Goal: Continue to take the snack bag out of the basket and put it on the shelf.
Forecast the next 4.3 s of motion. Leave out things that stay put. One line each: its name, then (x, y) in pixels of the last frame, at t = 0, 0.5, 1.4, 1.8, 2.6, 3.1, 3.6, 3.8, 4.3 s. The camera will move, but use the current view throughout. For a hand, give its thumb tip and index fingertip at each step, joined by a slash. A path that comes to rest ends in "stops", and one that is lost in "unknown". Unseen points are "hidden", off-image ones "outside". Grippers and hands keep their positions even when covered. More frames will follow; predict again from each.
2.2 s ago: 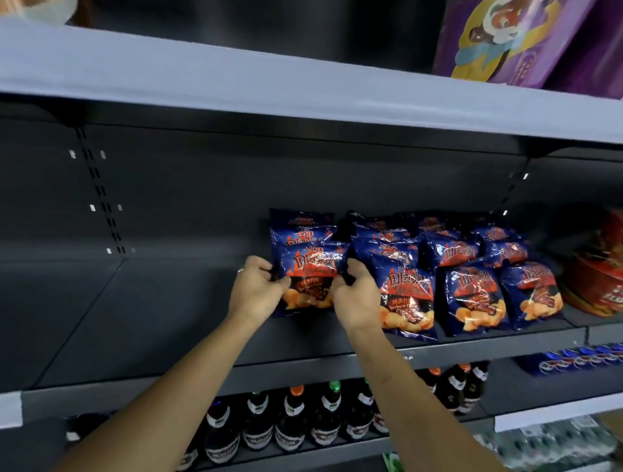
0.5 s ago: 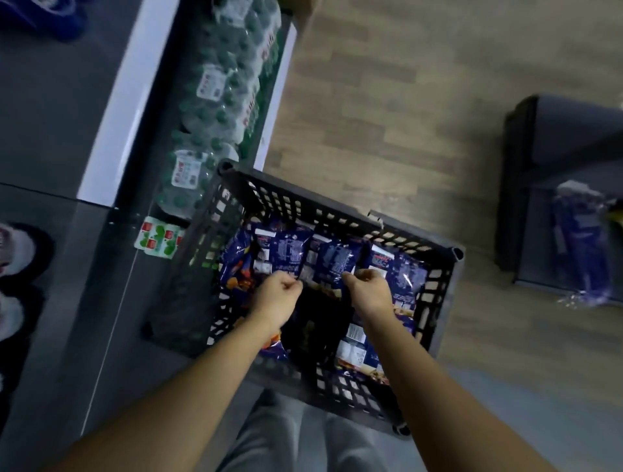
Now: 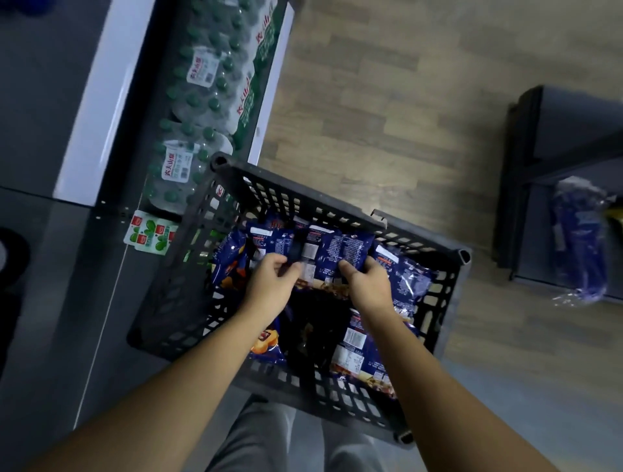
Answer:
blue snack bag: (331, 260) (290, 258) hidden hidden hidden hidden hidden hidden hidden
left hand: (300, 262)/(290, 259) (248, 271)/(253, 255) unknown
right hand: (335, 258)/(345, 261) (312, 233)/(311, 225) unknown

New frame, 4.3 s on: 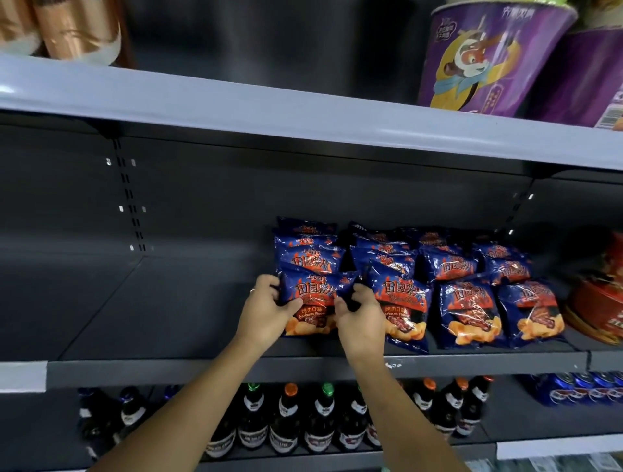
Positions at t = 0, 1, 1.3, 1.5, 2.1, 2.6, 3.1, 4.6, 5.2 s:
blue snack bag: hidden hidden outside outside outside outside outside (226, 251) (194, 261)
left hand: (302, 301)/(283, 285) outside outside outside outside outside outside (215, 259)/(214, 239) (187, 252)/(190, 246)
right hand: (335, 295)/(350, 284) outside outside outside outside outside outside (255, 258)/(277, 243) (225, 243)/(248, 209)

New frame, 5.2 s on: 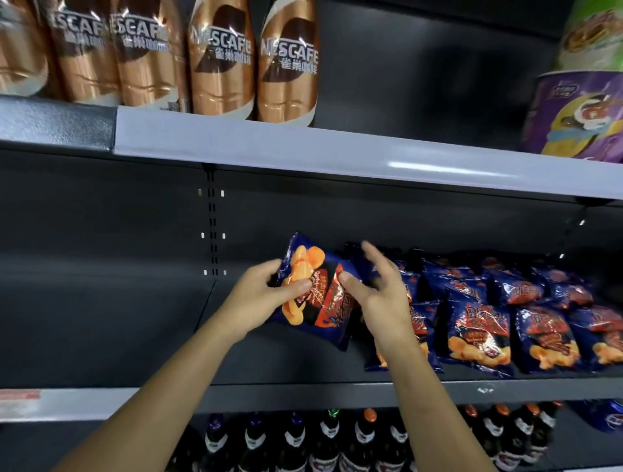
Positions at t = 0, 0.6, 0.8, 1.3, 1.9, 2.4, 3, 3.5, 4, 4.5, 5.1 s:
blue snack bag: (316, 290) (315, 288) (310, 284) (309, 270) (309, 263) stops
blue snack bag: outside outside outside outside outside outside outside outside outside outside (620, 359)
left hand: (310, 282)/(308, 275) (288, 283)/(283, 278) (293, 281)/(289, 280) (292, 279)/(283, 274) (336, 275)/(339, 276) outside outside outside outside outside (583, 345)/(591, 337)
right hand: (340, 273)/(358, 241) (328, 289)/(343, 284) (325, 280)/(342, 272) (322, 277)/(340, 260) (384, 291)/(373, 282) outside outside outside outside outside outside/(621, 338)

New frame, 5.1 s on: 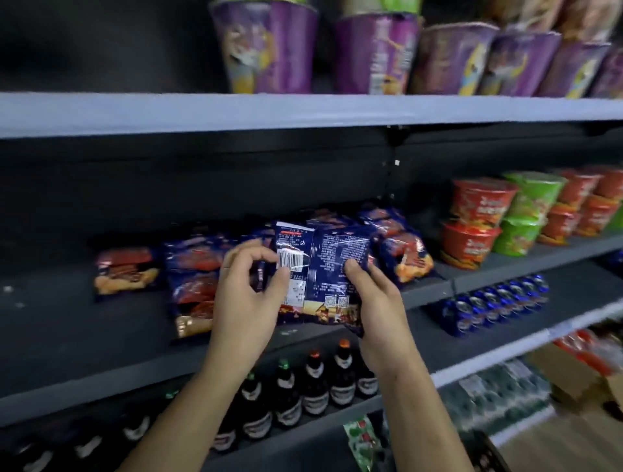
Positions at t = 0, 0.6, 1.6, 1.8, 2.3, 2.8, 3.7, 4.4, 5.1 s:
blue snack bag: (319, 274) (82, 247) (62, 252) (75, 266) (109, 280) (101, 265) stops
left hand: (284, 270)/(281, 260) (88, 262)/(95, 250) (50, 258)/(50, 247) (52, 270)/(52, 260) (97, 291)/(90, 293) (80, 270)/(76, 272) (489, 469)/outside outside outside
right hand: (344, 260)/(346, 256) (144, 232)/(133, 225) (99, 260)/(160, 235) (111, 272)/(132, 267) (123, 279)/(159, 262) (127, 273)/(112, 270) outside outside outside

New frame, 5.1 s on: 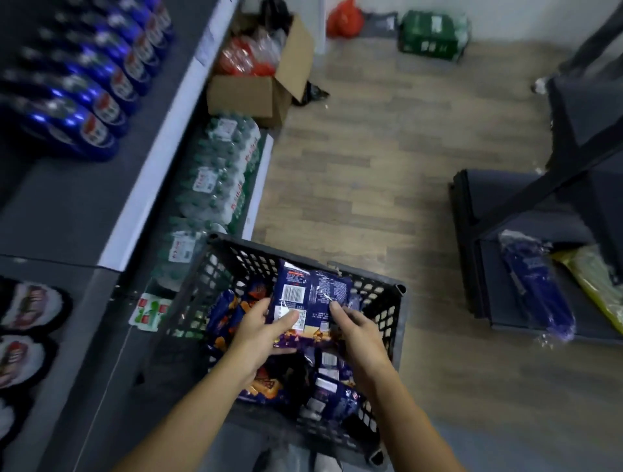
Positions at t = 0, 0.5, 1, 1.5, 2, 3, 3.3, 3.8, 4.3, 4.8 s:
blue snack bag: (309, 307) outside hidden hidden hidden hidden hidden hidden hidden hidden
right hand: (326, 301)/(332, 306) outside unknown

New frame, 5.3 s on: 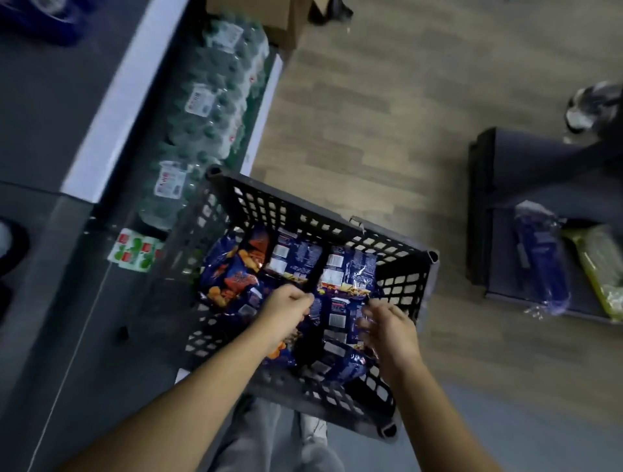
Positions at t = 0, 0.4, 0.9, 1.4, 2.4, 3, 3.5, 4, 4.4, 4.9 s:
blue snack bag: (349, 272) (350, 270) (332, 261) hidden hidden hidden hidden hidden hidden hidden
left hand: (311, 294)/(312, 304) (347, 267)/(317, 263) (321, 252)/(292, 236) unknown
right hand: (372, 308)/(366, 306) (378, 298)/(381, 290) (371, 267)/(367, 262) unknown

